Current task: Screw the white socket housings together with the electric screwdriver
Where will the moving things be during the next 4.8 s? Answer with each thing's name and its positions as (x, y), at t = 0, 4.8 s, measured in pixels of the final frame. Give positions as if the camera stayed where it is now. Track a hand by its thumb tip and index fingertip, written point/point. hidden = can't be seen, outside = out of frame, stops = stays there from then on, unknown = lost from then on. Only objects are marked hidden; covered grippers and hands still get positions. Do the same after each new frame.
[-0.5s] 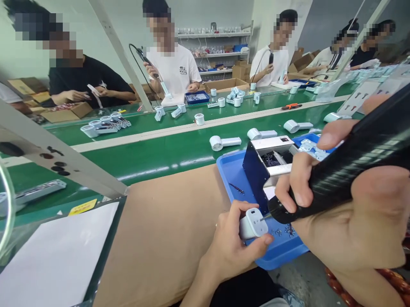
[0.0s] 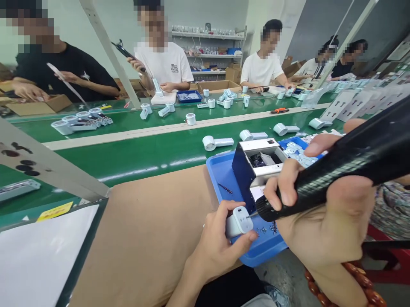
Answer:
black electric screwdriver: (343, 166) (329, 158)
left hand: (254, 230)/(243, 210) (253, 247)/(234, 221)
right hand: (314, 165)/(320, 129) (334, 155)/(344, 132)

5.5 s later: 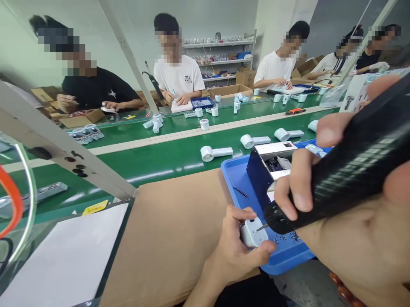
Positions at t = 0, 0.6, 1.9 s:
black electric screwdriver: (349, 166) (308, 173) outside
left hand: (275, 253)/(250, 221) (278, 250)/(252, 226) (273, 245)/(249, 221)

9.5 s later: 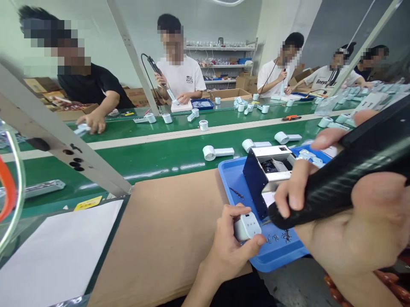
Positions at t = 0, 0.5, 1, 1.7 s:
black electric screwdriver: (349, 171) (342, 153) (360, 167) (319, 161)
right hand: (301, 162)/(317, 125) (321, 166)/(325, 158) outside/(395, 111) (285, 154)/(310, 117)

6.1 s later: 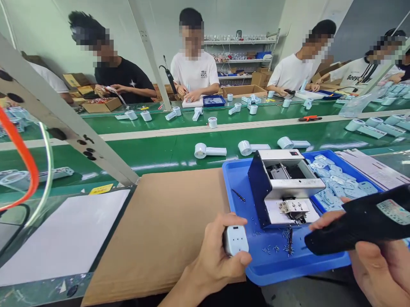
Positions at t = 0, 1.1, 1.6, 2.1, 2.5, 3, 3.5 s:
black electric screwdriver: (365, 220) hidden hidden hidden (391, 172) outside (388, 209)
white socket housing: (236, 240) (245, 239) (248, 241) (244, 237) (244, 235) stops
left hand: (250, 266)/(245, 225) (266, 258)/(251, 221) (270, 266)/(257, 227) (262, 254)/(252, 223) (267, 252)/(251, 223) (267, 253)/(249, 222) (269, 258)/(254, 223)

